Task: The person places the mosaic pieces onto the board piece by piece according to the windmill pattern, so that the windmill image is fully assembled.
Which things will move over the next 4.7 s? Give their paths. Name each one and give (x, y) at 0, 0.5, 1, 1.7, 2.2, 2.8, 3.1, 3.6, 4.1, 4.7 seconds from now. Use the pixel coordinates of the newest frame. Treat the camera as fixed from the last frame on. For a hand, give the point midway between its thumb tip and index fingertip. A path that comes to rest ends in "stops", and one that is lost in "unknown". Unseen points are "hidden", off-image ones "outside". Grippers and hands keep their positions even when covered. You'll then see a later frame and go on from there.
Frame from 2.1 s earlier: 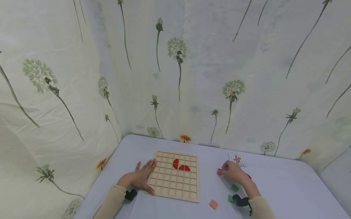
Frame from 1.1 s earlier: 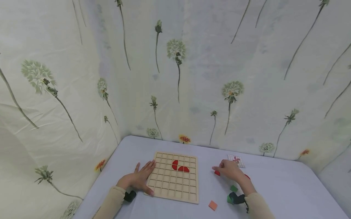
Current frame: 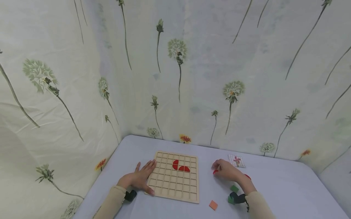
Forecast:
red quarter-circle mosaic piece: (216, 172) (216, 170) (214, 170) (192, 168) (174, 169) (168, 172) stops
right hand: (219, 168) (220, 169) (219, 169) (197, 167) (180, 168) (174, 170) (174, 169) (174, 169) (176, 169) (204, 170)

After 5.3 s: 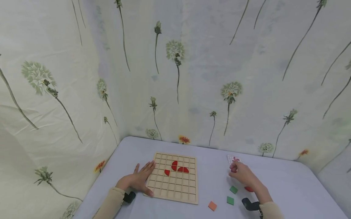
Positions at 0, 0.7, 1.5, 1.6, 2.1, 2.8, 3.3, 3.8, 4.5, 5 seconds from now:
red quarter-circle mosaic piece: (234, 170) (233, 169) (229, 174) (229, 174) (229, 173) (229, 172) (227, 172) (206, 168) (176, 172) (174, 173)
right hand: (234, 169) (238, 168) (235, 169) (235, 169) (234, 166) (234, 171) (231, 171) (210, 168) (181, 171) (179, 171)

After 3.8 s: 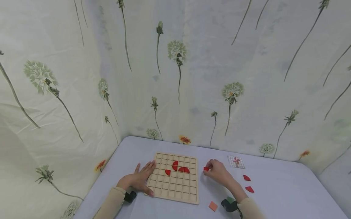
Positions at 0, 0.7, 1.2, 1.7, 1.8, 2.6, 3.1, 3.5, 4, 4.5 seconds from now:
red quarter-circle mosaic piece: (206, 168) (177, 172) (174, 173) stops
right hand: (210, 168) (182, 171) (180, 171) (179, 171) (179, 171) (202, 171) (236, 173) (251, 176) (251, 176) (247, 174)

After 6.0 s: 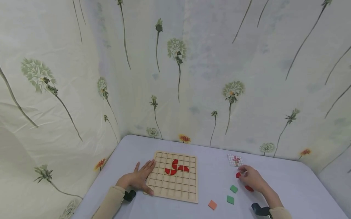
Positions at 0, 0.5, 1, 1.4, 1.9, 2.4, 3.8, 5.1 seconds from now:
red quarter-circle mosaic piece: (239, 175) (238, 175) (239, 175) (238, 176) (239, 176) (239, 177) (205, 172) (179, 175)
right hand: (244, 171) (243, 173) (243, 172) (242, 171) (242, 174) (242, 175) (208, 170) (184, 173)

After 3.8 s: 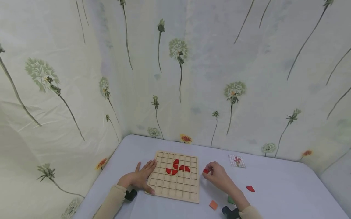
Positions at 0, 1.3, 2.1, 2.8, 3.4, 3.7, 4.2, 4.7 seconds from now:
red quarter-circle mosaic piece: (206, 172) (180, 175) (181, 174) stops
right hand: (210, 170) (185, 173) stops

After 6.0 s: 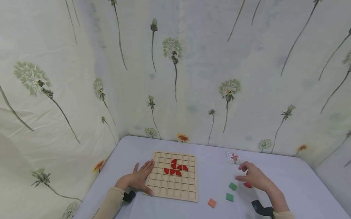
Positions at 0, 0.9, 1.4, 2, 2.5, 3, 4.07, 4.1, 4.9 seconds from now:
red quarter-circle mosaic piece: (248, 185) (248, 183) (246, 181) (242, 177) (242, 176) (242, 175) (202, 171) (200, 172) (178, 178)
right hand: (242, 171) (254, 178) (251, 179) (246, 174) (246, 173) (246, 174) (206, 170) (204, 170) (184, 176)

